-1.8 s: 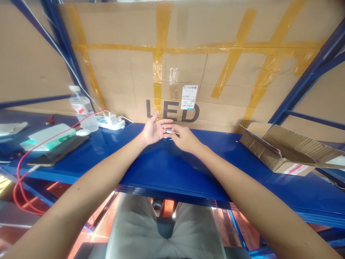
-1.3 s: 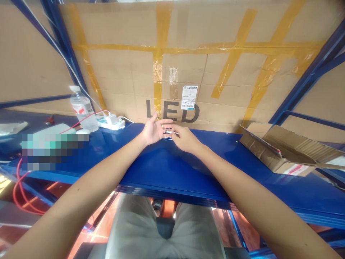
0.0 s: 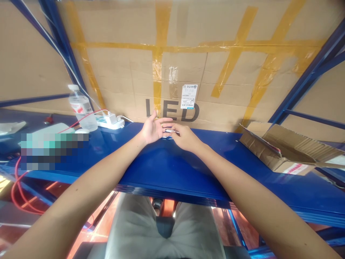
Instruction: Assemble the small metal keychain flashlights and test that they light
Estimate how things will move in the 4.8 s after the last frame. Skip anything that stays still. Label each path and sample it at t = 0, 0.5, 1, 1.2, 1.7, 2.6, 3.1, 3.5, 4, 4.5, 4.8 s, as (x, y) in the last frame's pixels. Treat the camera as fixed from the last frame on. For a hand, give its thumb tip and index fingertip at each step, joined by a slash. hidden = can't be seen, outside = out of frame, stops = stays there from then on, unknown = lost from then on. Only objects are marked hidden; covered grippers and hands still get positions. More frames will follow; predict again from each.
silver keychain flashlight: (170, 131) (171, 131) (172, 130) (172, 129) (172, 130) (174, 132) (164, 139) (161, 139) stops
left hand: (155, 109)/(173, 119) (155, 109)/(174, 119) (155, 108)/(174, 119) (155, 109)/(174, 119) (155, 109)/(174, 119) (173, 132)/(172, 131) (159, 140)/(158, 139) (153, 127)/(149, 131) (152, 134)/(149, 135) stops
right hand: (172, 132)/(167, 132) (172, 132)/(165, 130) (173, 131)/(168, 130) (173, 132)/(168, 130) (172, 132)/(167, 131) (175, 134)/(176, 131) (175, 141)/(173, 140) (189, 136)/(186, 136) (186, 140)/(185, 140) stops

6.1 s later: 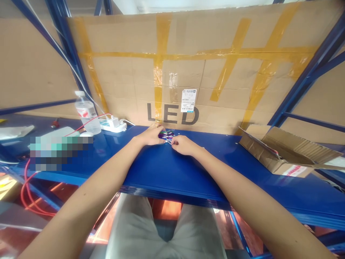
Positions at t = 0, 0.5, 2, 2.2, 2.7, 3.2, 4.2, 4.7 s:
silver keychain flashlight: (167, 141) (170, 142) (169, 147) (165, 147) (167, 149) (169, 149) hidden hidden
bunch of colored keychain flashlights: (167, 135) (170, 136) (171, 139) (171, 139) (168, 142) (169, 143) (166, 138) (162, 136)
blue keychain flashlight: hidden hidden hidden hidden hidden (170, 133) (198, 141) (173, 137)
left hand: (166, 142)/(165, 132) (171, 141)/(168, 134) (166, 144)/(169, 139) (168, 141)/(171, 138) (168, 135)/(171, 136) (172, 125)/(170, 127) (170, 140)/(171, 140) (164, 139)/(166, 136)
right hand: (173, 146)/(172, 147) (175, 145)/(175, 147) (173, 148)/(176, 147) (170, 146)/(175, 147) (172, 142)/(173, 142) (171, 138)/(172, 141) (190, 125)/(189, 127) (176, 139)/(174, 139)

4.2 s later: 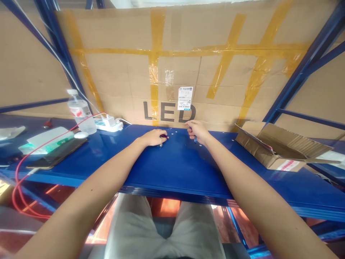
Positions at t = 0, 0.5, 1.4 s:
bunch of colored keychain flashlights: (163, 136) (159, 134) (140, 136)
blue keychain flashlight: (195, 139) (170, 136) (170, 136)
right hand: (187, 123)/(186, 125) (173, 137)/(171, 137) (174, 138)/(174, 139)

